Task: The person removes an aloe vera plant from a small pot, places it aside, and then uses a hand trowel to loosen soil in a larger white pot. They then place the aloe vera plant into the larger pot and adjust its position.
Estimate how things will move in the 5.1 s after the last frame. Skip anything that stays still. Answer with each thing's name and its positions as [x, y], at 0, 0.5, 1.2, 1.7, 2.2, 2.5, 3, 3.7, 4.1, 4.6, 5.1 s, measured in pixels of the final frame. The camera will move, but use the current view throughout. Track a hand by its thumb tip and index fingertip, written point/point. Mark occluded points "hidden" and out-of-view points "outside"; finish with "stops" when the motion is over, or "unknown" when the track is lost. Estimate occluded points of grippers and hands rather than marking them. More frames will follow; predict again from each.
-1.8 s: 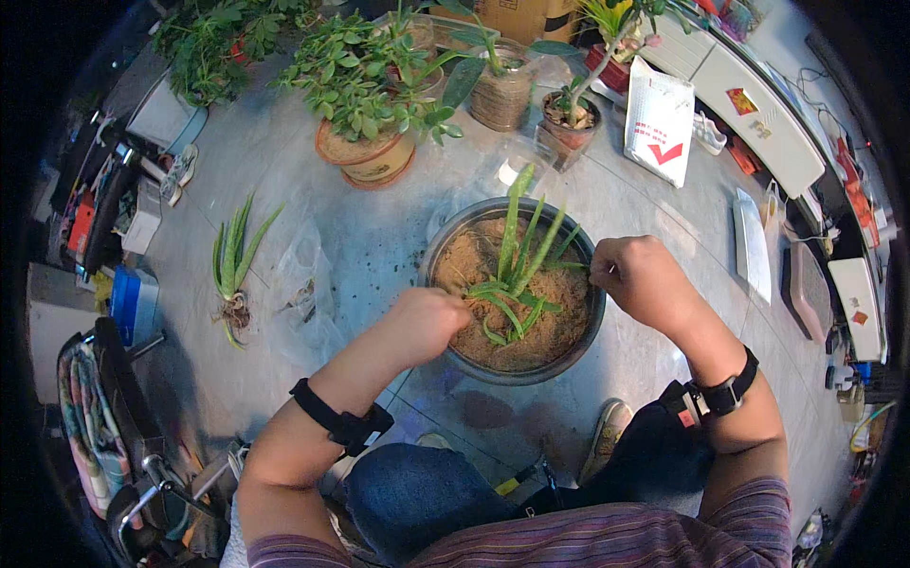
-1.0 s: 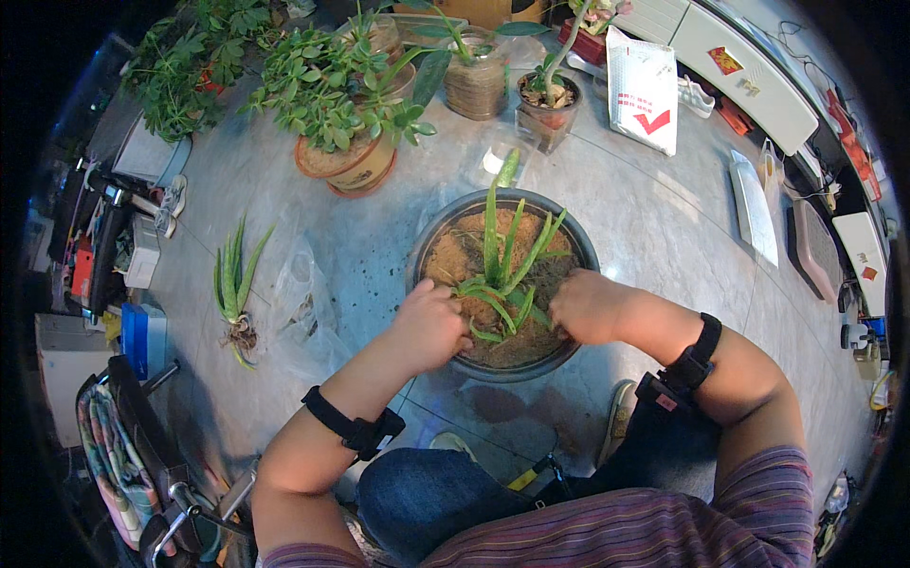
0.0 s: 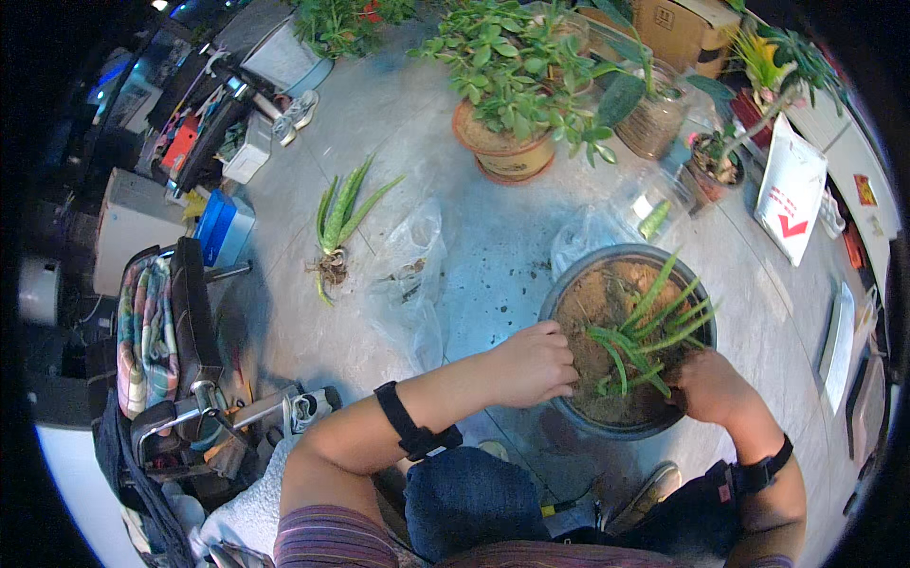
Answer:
clear plastic bag: [407, 277] [407, 277] [407, 277] [407, 277] [407, 277] [419, 294] [427, 296] [428, 306] [433, 320] stops
small yellow-green ball: hidden hidden hidden hidden hidden hidden hidden [417, 237] [426, 236] [452, 200] [493, 154]
left hand: [564, 396]/[562, 382] [510, 427]/[521, 405] [285, 442]/[276, 435] [262, 326]/[269, 318] [360, 275]/[375, 272] [404, 291]/[429, 278] [423, 276]/[432, 269] [410, 208]/[420, 230] [416, 212]/[428, 228] [447, 182]/[450, 183] [447, 225]/[433, 208]
right hand: [682, 395]/[683, 391] [703, 387]/[687, 378] [637, 350]/[662, 352] [447, 256]/[463, 254] [419, 310]/[442, 311] [417, 325]/[457, 327] [448, 309]/[451, 328] [453, 321]/[456, 339] [458, 335]/[461, 355] [452, 339]/[458, 357] [431, 341]/[459, 364]

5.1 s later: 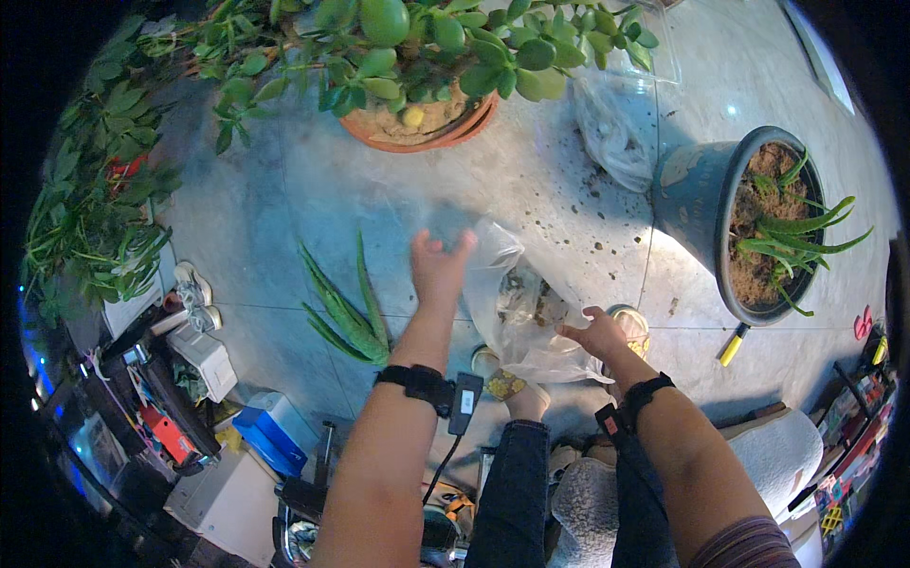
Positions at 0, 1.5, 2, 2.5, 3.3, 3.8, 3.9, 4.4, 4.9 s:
clear plastic bag: [526, 305] [707, 342] [695, 329] [701, 302] [674, 279] [662, 275] [660, 274] [672, 290] [670, 291]
left hand: [467, 234]/[422, 229] [706, 319]/[718, 321] [695, 294]/[678, 289] [699, 258]/[704, 270] [632, 247]/[644, 251] [637, 257]/[645, 268] [637, 257]/[645, 266] [635, 264]/[642, 276] [647, 265]/[656, 274]
right hand: [560, 331]/[588, 315] [745, 368]/[708, 357] [745, 328]/[718, 327] [738, 329]/[707, 319] [740, 307]/[730, 300] [720, 276]/[698, 272] [718, 276]/[694, 277] [734, 287]/[726, 281] [727, 287]/[710, 271]

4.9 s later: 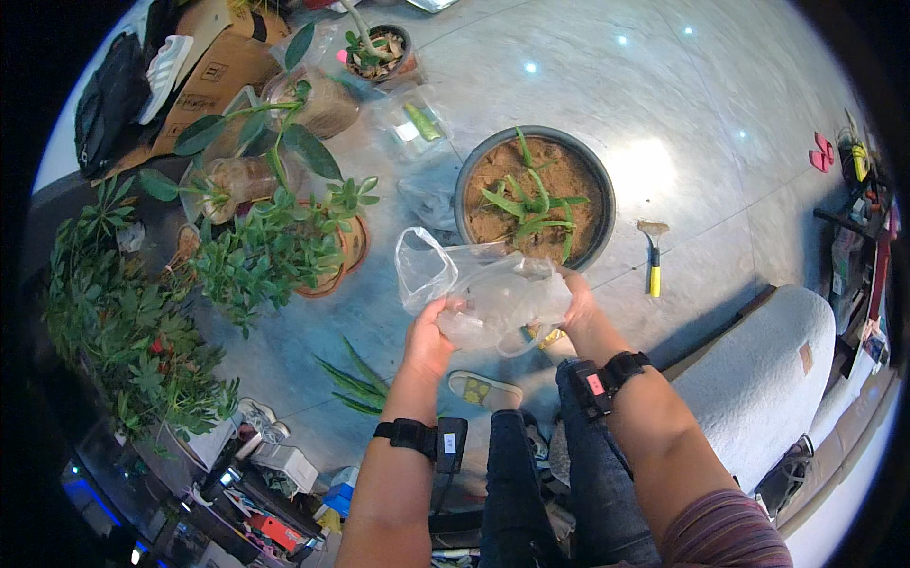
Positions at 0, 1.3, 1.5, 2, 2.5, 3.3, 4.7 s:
clear plastic bag: [486, 295] [469, 346] [484, 334] [500, 286] [510, 283] [484, 327] [406, 278]
left hand: [439, 299]/[456, 297] [421, 339]/[447, 333] [436, 335]/[454, 330] [461, 275]/[485, 264] [485, 260]/[508, 258] [469, 373]/[462, 341] [457, 399]/[464, 388]
right hand: [545, 261]/[520, 262] [495, 349]/[492, 342] [535, 323]/[512, 322] [557, 292]/[533, 289] [536, 315]/[524, 314] [466, 332]/[486, 322] [343, 273]/[325, 261]

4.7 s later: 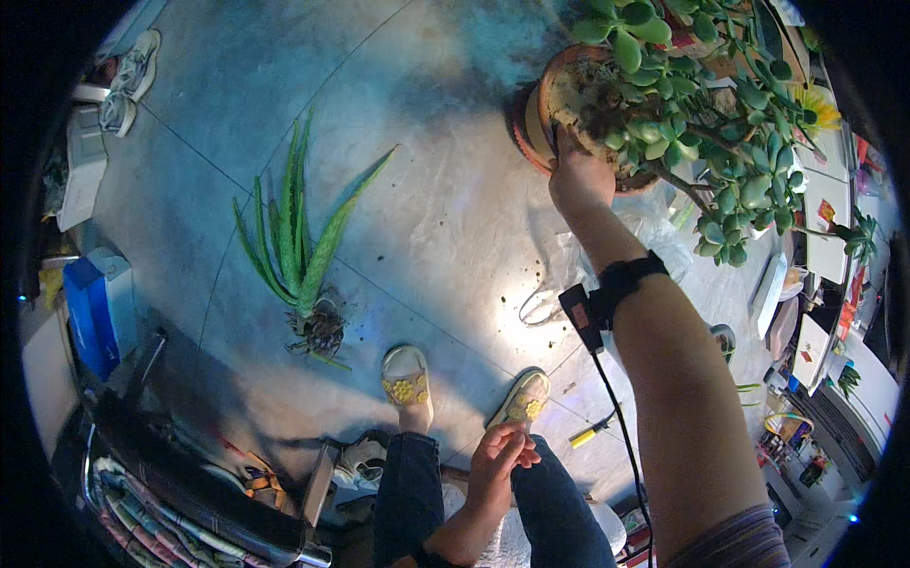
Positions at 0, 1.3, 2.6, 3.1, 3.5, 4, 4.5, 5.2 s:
left hand: [517, 437]/[524, 427] [541, 450]/[548, 442] [557, 452]/[563, 449] [558, 448]/[563, 446] [559, 450]/[564, 448] [564, 450]/[567, 450] [569, 446]/[572, 448] [569, 440]/[572, 440]
right hand: [558, 164]/[564, 129] [571, 174]/[578, 137] [586, 207]/[605, 181] [586, 188]/[602, 165] [591, 190]/[601, 181] [595, 186]/[617, 163] [602, 189]/[617, 169] [545, 147]/[581, 106]

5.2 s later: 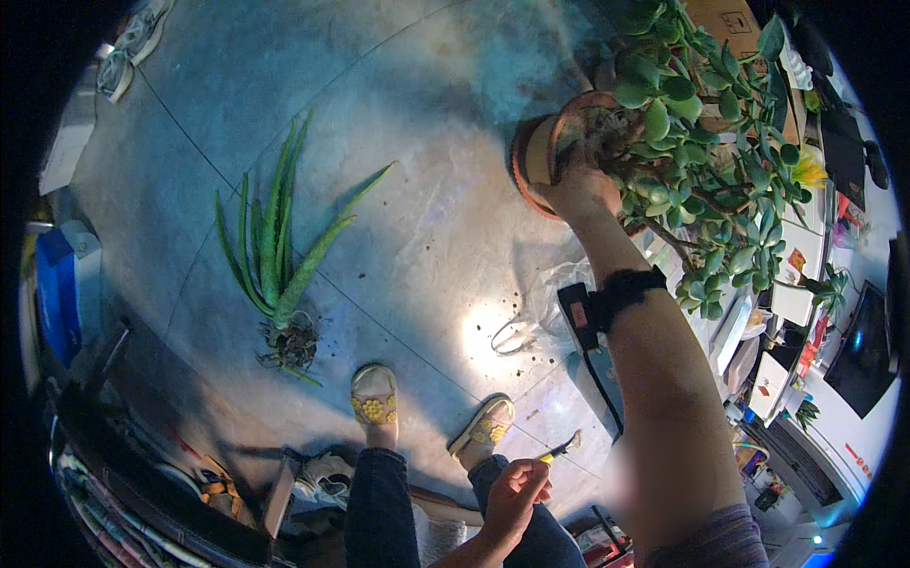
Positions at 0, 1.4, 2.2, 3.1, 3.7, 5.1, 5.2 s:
yellow-handled garden tool: [559, 450] [559, 450] [544, 448] [543, 472] [560, 472] [612, 539] [625, 549]
left hand: [543, 469]/[545, 469] [516, 479]/[512, 473] [494, 463]/[489, 459] [286, 362]/[254, 359] [286, 305]/[261, 303] unknown
right hand: [544, 186]/[583, 149] [520, 392]/[516, 372] [527, 448]/[534, 444] [539, 481]/[537, 475] [558, 485]/[556, 477] [608, 550]/[622, 525] [620, 558]/[636, 530]

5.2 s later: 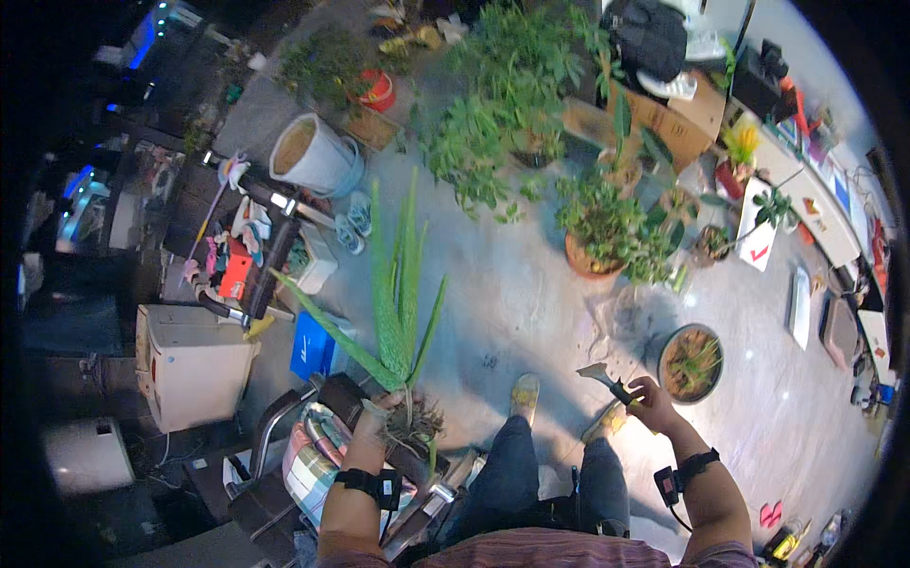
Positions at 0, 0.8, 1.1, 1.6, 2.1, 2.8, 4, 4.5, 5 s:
yellow-handled garden tool: [617, 389] [822, 428] [837, 475] [836, 465] [836, 460] [856, 425] [850, 382] [842, 388] [824, 347]
large bare-root aloe vera plant: [394, 348] [732, 87] [805, 161] [795, 180] [776, 185] [768, 239] [718, 247] [701, 237] [683, 241]
left hand: [399, 396]/[406, 390] [806, 203]/[801, 191] [843, 264]/[842, 258] [825, 260]/[825, 257] [814, 281]/[812, 280] [805, 376]/[807, 344] [728, 350]/[732, 331] [706, 328]/[705, 306] [698, 336]/[698, 312]
right hand: [628, 409]/[632, 388] [792, 374]/[779, 365] [817, 386]/[806, 372] [795, 389]/[792, 377] [784, 396]/[787, 386] [788, 403]/[794, 395] [799, 378]/[807, 367] [796, 374]/[811, 366] [772, 347]/[783, 332]

